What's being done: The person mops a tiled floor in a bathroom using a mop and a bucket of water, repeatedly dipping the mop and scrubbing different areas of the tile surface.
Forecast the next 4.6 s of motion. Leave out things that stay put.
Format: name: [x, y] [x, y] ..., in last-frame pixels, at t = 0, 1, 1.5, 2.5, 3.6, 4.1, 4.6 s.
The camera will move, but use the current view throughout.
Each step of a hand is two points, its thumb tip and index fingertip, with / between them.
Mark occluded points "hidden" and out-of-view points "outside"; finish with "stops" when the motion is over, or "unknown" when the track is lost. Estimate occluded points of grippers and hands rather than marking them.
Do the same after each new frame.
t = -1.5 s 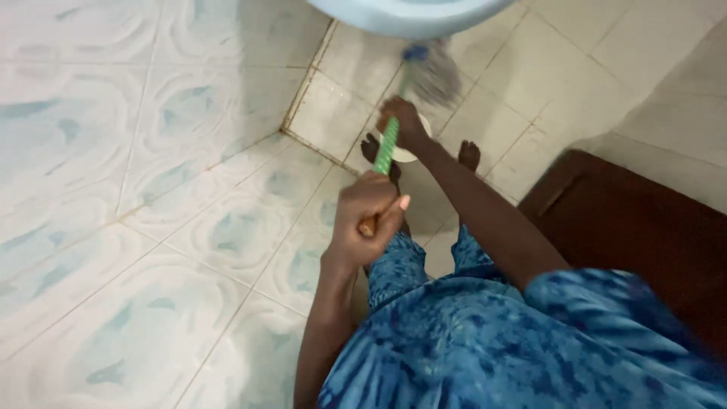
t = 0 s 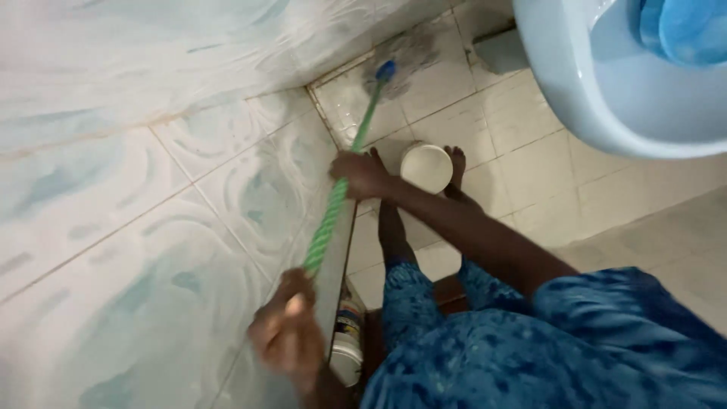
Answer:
green-handled string mop: [352, 153] [430, 105] [345, 159] [383, 165] [503, 178] [384, 226] [404, 265]
left hand: [297, 302]/[307, 300] [390, 196]/[391, 190] [300, 305]/[306, 323] [378, 283]/[379, 291] [604, 298]/[567, 312] [459, 335]/[452, 352] [405, 340]/[407, 370]
right hand: [344, 188]/[345, 180] [413, 122]/[422, 118] [329, 195]/[325, 188] [348, 188]/[346, 176] [465, 161]/[480, 161] [368, 214]/[376, 207] [381, 264]/[392, 256]

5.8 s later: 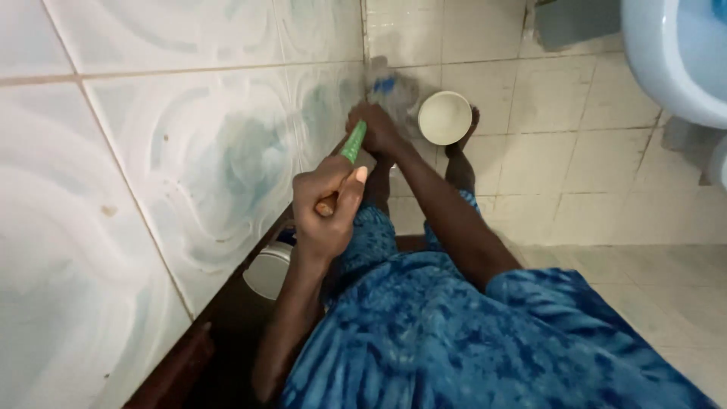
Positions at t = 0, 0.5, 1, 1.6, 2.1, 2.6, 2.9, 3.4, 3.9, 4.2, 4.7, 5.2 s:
green-handled string mop: [361, 125] [370, 104] [513, 146] [487, 37] [365, 45] [355, 36] [364, 32] [365, 36] [370, 25] [371, 28] [365, 47] [424, 79]
left hand: [366, 168]/[350, 193] [337, 172]/[340, 190] [498, 170]/[475, 181] [505, 123]/[472, 135] [372, 92]/[359, 121] [330, 67]/[325, 101] [326, 68]/[324, 101] [320, 73]/[321, 108] [348, 67]/[338, 101] [391, 68]/[382, 94] [384, 96]/[367, 119] [409, 94]/[410, 103]
right hand: [352, 129]/[360, 129] [361, 112]/[365, 108] [487, 141]/[495, 145] [454, 42]/[465, 48] [355, 65]/[358, 45] [575, 180]/[589, 191] [626, 182]/[627, 184] [577, 150]/[581, 149] [532, 116]/[541, 112] [412, 73]/[413, 32] [359, 64]/[369, 61] [411, 97]/[421, 91]

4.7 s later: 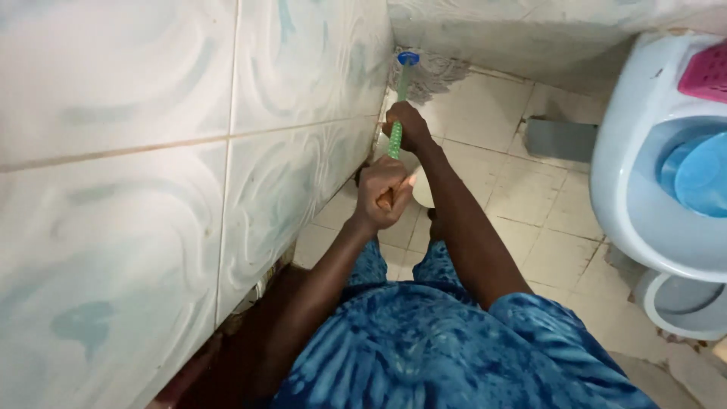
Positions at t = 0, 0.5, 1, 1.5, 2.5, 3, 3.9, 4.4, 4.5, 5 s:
green-handled string mop: [398, 123] [437, 159] [513, 137] [409, 98] [388, 112] [441, 134] [408, 172] [404, 146] [403, 134] [426, 179]
left hand: [411, 177]/[392, 189] [428, 177]/[427, 184] [524, 181]/[497, 184] [426, 149]/[417, 158] [367, 155]/[365, 169] [401, 166]/[402, 175] [449, 219]/[422, 234] [431, 228]/[407, 239] [422, 207]/[407, 217] [371, 200]/[370, 208]
right hand: [383, 125]/[392, 126] [418, 164]/[427, 162] [496, 137]/[496, 148] [385, 105]/[395, 111] [370, 121]/[374, 118] [422, 140]/[427, 134] [382, 174]/[391, 175] [378, 151]/[385, 151] [378, 131]/[385, 132] [406, 181]/[409, 176]

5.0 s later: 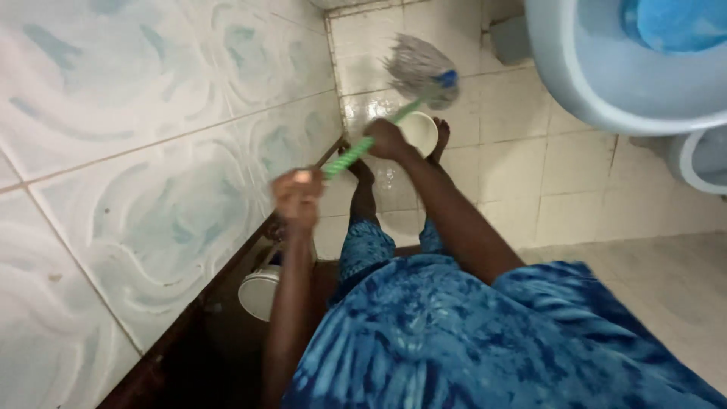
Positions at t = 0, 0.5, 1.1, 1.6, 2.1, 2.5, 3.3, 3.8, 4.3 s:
green-handled string mop: [373, 139] [484, 134] [415, 106] [481, 189] [423, 116] [477, 196] [600, 208] [569, 229] [661, 270]
left hand: [306, 181]/[310, 189] [492, 162]/[464, 173] [367, 120]/[361, 143] [468, 191]/[451, 202] [391, 161]/[372, 172] [449, 205]/[433, 210] [640, 304]/[622, 304] [641, 258]/[617, 260] [713, 345]/[702, 337]
right hand: [366, 147]/[368, 140] [457, 130]/[465, 134] [390, 117]/[390, 105] [451, 175]/[458, 179] [375, 99]/[384, 91] [436, 174]/[443, 170] [536, 164]/[540, 169] [504, 197]/[511, 193] [597, 224]/[599, 232]

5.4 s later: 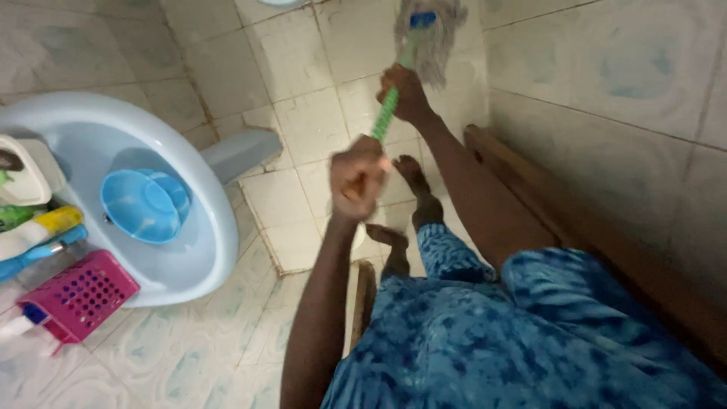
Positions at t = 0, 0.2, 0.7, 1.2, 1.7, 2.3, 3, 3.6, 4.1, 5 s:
green-handled string mop: [393, 93] [400, 96] [403, 170] [351, 151] [348, 141] [360, 138] [461, 275] [443, 188] [477, 271] [453, 265]
dark brown wooden door: [602, 250] [602, 250] [599, 279] [528, 291] [479, 362] stops
left hand: [383, 166]/[374, 181] [393, 163]/[380, 181] [408, 211]/[400, 216] [338, 180]/[324, 187] [314, 168]/[302, 177] [295, 176]/[276, 195] [440, 286]/[431, 290] [408, 236]/[382, 247] [471, 285]/[456, 291] [408, 255]/[402, 261]
right hand: [381, 96]/[391, 95] [385, 96]/[396, 95] [486, 158]/[508, 135] [469, 185]/[501, 170] [367, 140]/[392, 111] [332, 116]/[345, 119] [433, 243]/[434, 247] [398, 161]/[401, 159] [448, 239]/[453, 240] [429, 242]/[432, 243]

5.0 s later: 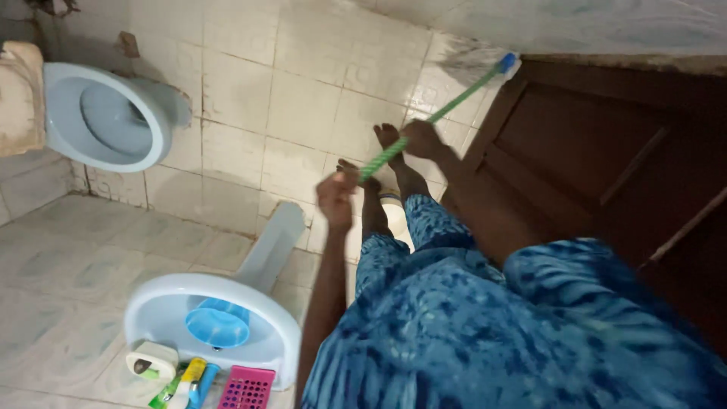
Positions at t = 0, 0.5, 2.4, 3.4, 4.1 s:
green-handled string mop: [413, 136] [321, 109] [406, 110] [112, 82] [334, 165]
left hand: [333, 182]/[341, 189] [321, 188]/[323, 186] [337, 139]/[340, 143] [2, 134]/[21, 163] [265, 185]/[270, 189]
right hand: [396, 143]/[401, 139] [313, 114]/[321, 112] [395, 115]/[403, 109] [119, 116]/[125, 112] [323, 171]/[328, 164]

